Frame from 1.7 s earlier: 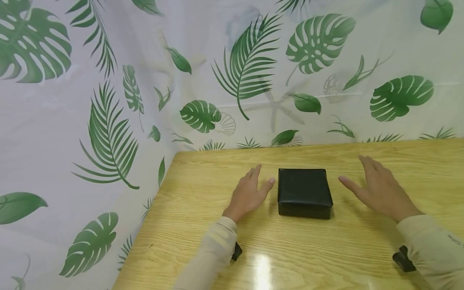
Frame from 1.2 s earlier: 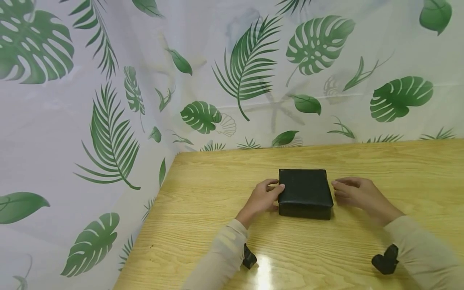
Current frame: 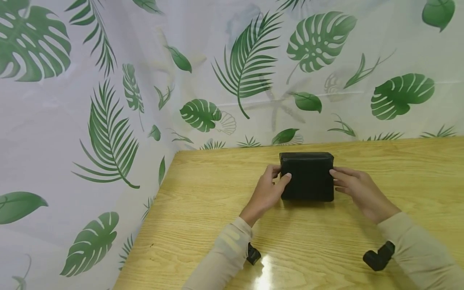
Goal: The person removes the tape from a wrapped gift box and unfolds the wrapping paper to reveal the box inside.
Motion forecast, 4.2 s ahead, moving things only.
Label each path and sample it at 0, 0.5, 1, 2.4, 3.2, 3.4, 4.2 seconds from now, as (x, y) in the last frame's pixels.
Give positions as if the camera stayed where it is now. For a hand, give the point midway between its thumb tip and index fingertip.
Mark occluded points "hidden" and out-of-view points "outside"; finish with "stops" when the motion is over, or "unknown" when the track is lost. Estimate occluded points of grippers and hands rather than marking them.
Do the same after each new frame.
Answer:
black paper-wrapped gift box: (307, 177) (307, 172) (308, 176) (307, 188) stops
left hand: (290, 167) (285, 167) (284, 165) (293, 194) (289, 181) (299, 179) (309, 184)
right hand: (329, 166) (335, 163) (337, 168) (330, 191) (335, 180) (330, 177) (324, 181)

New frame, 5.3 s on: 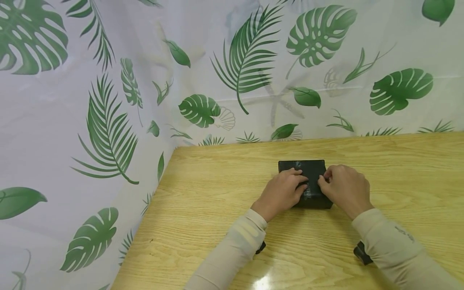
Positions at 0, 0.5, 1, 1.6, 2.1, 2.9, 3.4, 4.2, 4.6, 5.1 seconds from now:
right hand: (323, 176) (323, 176) (323, 174) (330, 174) (324, 179) (328, 178) (332, 177) (335, 177) (336, 176) (340, 177)

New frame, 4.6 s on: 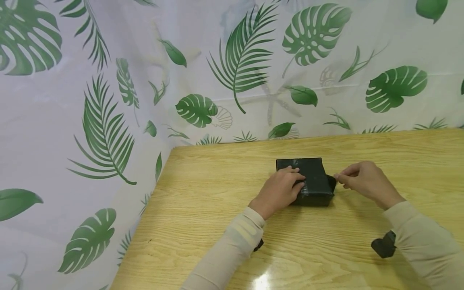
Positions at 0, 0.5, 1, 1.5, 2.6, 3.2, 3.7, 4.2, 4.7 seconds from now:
right hand: (333, 174) (337, 174) (344, 176) (352, 178) (313, 188) (313, 187) (317, 182) (316, 173) (316, 167)

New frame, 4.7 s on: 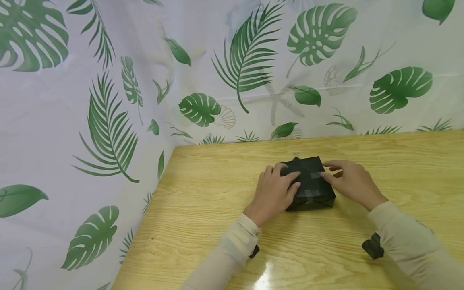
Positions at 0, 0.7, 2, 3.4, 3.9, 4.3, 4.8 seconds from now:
right hand: (319, 167) (313, 173) (315, 173) (326, 170) (332, 169) (336, 169) (337, 169)

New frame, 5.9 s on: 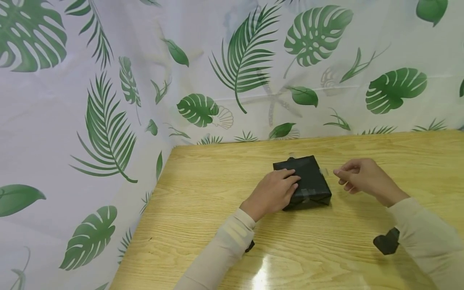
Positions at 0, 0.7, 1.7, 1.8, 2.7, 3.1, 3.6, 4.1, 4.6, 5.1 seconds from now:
black paper-wrapped gift box: (301, 182) (298, 184) (293, 187) (293, 187) (297, 180) (298, 177) stops
right hand: (333, 171) (319, 182) (312, 177) (312, 177) (317, 171) (323, 166) (329, 167) (335, 166) (342, 167) (325, 172)

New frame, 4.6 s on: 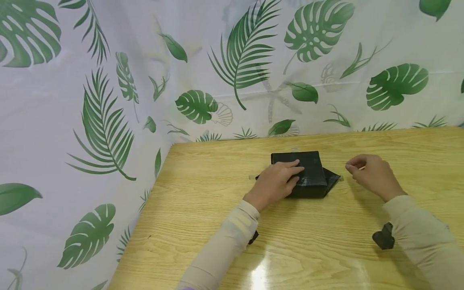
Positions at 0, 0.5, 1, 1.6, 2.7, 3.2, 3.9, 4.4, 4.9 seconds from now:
left hand: (303, 171) (276, 171) (275, 178) (277, 178) (274, 182) (273, 185) (272, 183) (269, 187) (268, 190)
right hand: (342, 165) (325, 170) (326, 174) (323, 172) (323, 177) (323, 177) (324, 179) (335, 183) (334, 178)

